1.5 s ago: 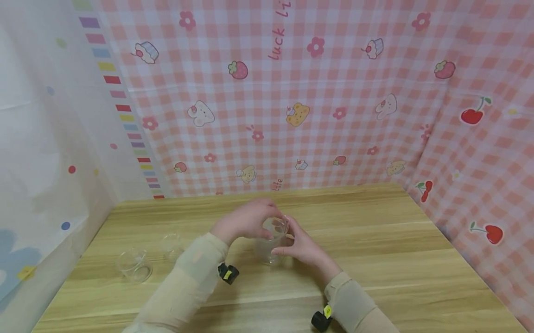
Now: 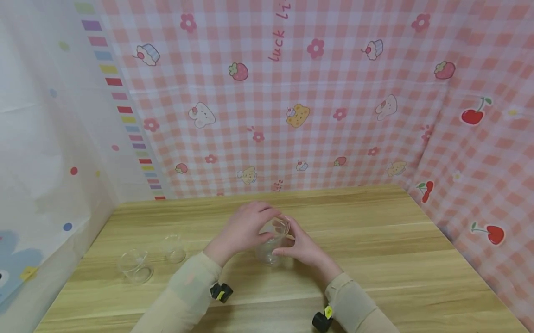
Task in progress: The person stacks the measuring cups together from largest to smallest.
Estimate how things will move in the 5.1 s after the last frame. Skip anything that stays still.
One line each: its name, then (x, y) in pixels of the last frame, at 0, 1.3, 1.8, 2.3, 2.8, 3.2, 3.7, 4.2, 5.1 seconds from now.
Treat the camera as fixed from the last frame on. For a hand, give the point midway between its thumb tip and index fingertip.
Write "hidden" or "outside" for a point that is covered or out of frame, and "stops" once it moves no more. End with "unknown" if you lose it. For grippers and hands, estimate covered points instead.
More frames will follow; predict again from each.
left hand: (276, 222) (257, 221) (241, 223) (225, 226) (212, 228) (199, 230) (178, 231) (160, 231) (152, 245)

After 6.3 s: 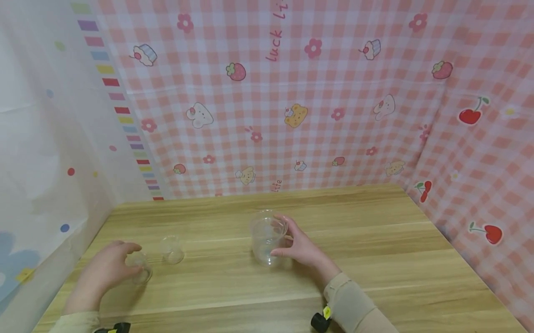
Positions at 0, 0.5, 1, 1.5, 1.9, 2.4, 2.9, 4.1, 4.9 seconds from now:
medium clear glass measuring cup: (138, 266) (137, 266) (141, 266) (151, 268) (159, 267) (169, 265) (180, 263) (197, 252) (206, 242)
left hand: (146, 253) (146, 254) (148, 254) (158, 256) (164, 254) (175, 251) (187, 249) (204, 241) (212, 233)

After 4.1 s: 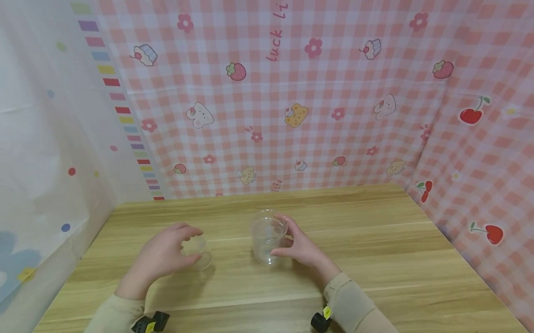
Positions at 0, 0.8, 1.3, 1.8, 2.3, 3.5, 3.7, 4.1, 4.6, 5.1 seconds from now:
medium clear glass measuring cup: (197, 252) (207, 242) (213, 233) (220, 228) (224, 222) (246, 209) (249, 208) (253, 210) (258, 215) (262, 218)
left hand: (204, 241) (212, 232) (218, 225) (224, 218) (227, 213) (252, 204) (254, 203) (259, 205) (263, 209) (266, 212)

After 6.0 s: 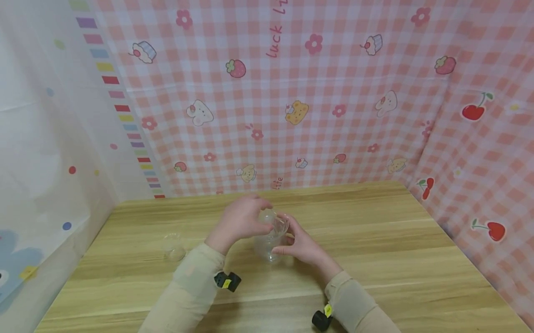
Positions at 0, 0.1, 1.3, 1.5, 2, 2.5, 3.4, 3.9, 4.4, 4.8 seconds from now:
medium clear glass measuring cup: (268, 224) (268, 224) (272, 229) (272, 230) (271, 234) (272, 237) stops
left hand: (271, 215) (271, 215) (275, 221) (275, 222) (273, 225) stops

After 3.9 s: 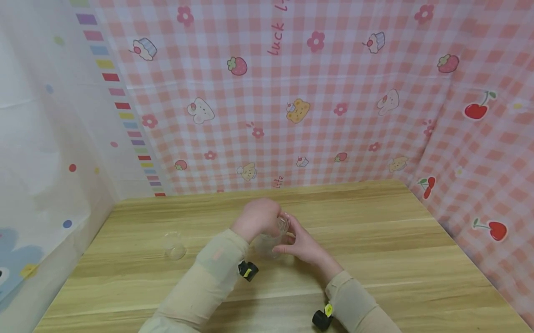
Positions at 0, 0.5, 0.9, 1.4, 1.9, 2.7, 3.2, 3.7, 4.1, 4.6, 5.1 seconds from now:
left hand: (274, 227) (274, 227) (273, 226) (277, 223) (279, 222) (277, 217) (274, 216) (267, 216) (258, 214) (244, 212) (231, 215)

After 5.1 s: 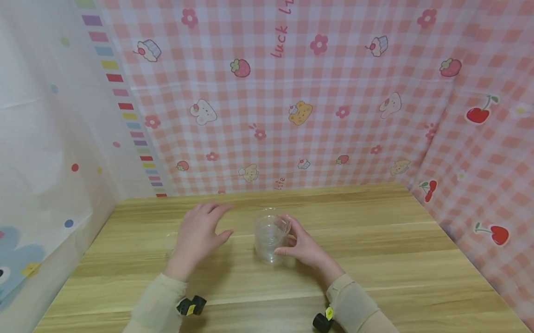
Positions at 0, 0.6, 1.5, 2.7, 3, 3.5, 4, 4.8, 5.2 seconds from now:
left hand: (233, 216) (217, 217) (191, 216) (183, 228) (183, 231) (184, 233) stops

